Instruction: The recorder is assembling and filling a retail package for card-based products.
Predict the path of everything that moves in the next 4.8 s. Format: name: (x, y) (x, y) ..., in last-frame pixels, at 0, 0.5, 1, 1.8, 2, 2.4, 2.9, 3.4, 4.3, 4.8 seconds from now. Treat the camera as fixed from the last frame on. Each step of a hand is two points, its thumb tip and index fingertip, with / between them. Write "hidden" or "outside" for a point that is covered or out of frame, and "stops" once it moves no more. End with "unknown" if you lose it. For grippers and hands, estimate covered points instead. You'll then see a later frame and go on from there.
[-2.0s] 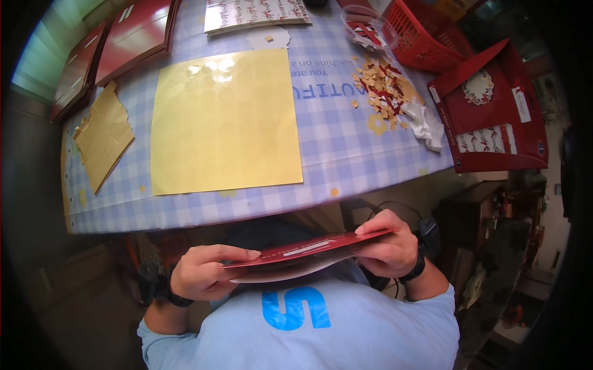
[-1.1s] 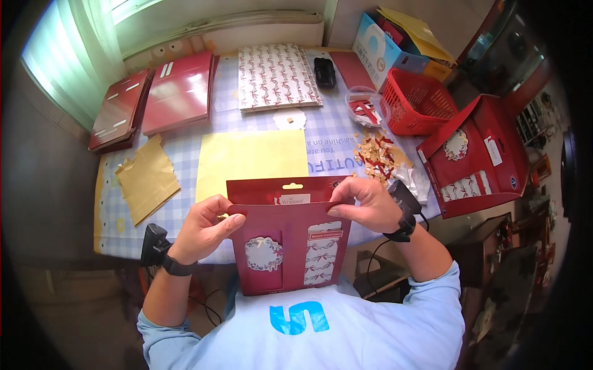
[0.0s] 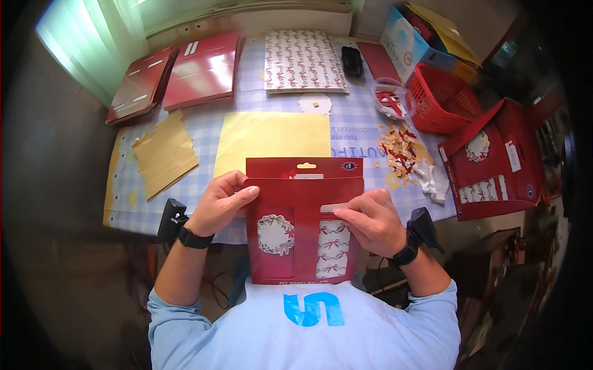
left hand: (253, 188)/(253, 190) (249, 202)/(243, 186) (248, 198)/(239, 198) (312, 202)/(324, 186) (330, 189)/(336, 182) (344, 190)/(348, 183) (314, 191)/(309, 183) (281, 194)/(285, 185) (267, 206)/(272, 202) (267, 209)/(272, 210)
right hand: (347, 222)/(340, 213) (362, 206)/(366, 185) (359, 199)/(360, 196) (357, 212)/(356, 185) (355, 214)/(353, 184) (355, 218)/(354, 191) (347, 222)/(342, 197) (348, 221)/(342, 202) (355, 211)/(347, 204) (360, 208)/(356, 204)

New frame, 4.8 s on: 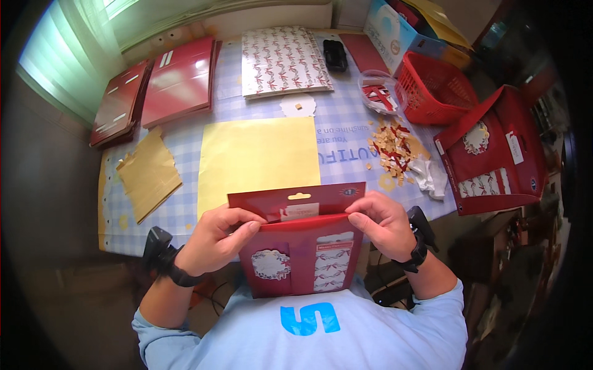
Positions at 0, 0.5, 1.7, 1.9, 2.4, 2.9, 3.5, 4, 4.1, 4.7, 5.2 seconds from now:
red money wallet retail package with windows: (301, 243) (299, 245) (296, 244) (297, 244) (296, 247) (296, 241) (292, 219) (293, 217) (293, 217) (290, 218) (288, 216)
left hand: (255, 227)/(260, 226) (245, 226)/(244, 227) (239, 230)/(244, 220) (243, 241)/(248, 222) (249, 242)/(253, 230) (258, 224)/(264, 213) (320, 292)/(301, 220) unknown
right hand: (353, 216)/(349, 212) (351, 214)/(348, 211) (347, 223)/(341, 209) (347, 224)/(341, 209) (343, 232)/(336, 218) (341, 216)/(333, 207) (294, 183)/(295, 173) (291, 186)/(292, 174) (291, 186)/(292, 174) (281, 197)/(272, 168) (280, 220)/(264, 176)

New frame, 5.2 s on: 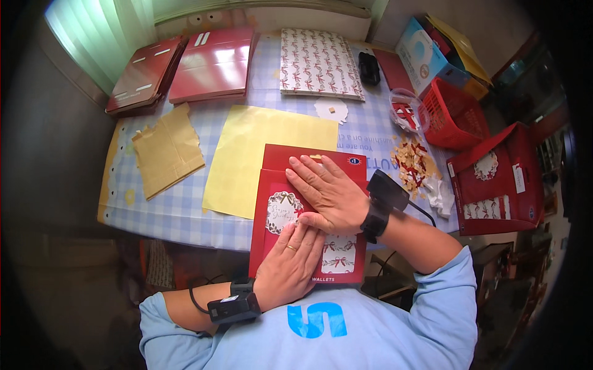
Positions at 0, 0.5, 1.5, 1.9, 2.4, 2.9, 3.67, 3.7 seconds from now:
red money wallet retail package with windows: (309, 213) (314, 214) (311, 215) (310, 223) stops
right hand: (300, 215)/(291, 171) (364, 209)/(358, 187) (357, 198)/(354, 182) (350, 188)/(354, 185) (354, 190)/(358, 188) (354, 189)/(360, 188) (359, 189)/(368, 182) (357, 193)/(367, 183)

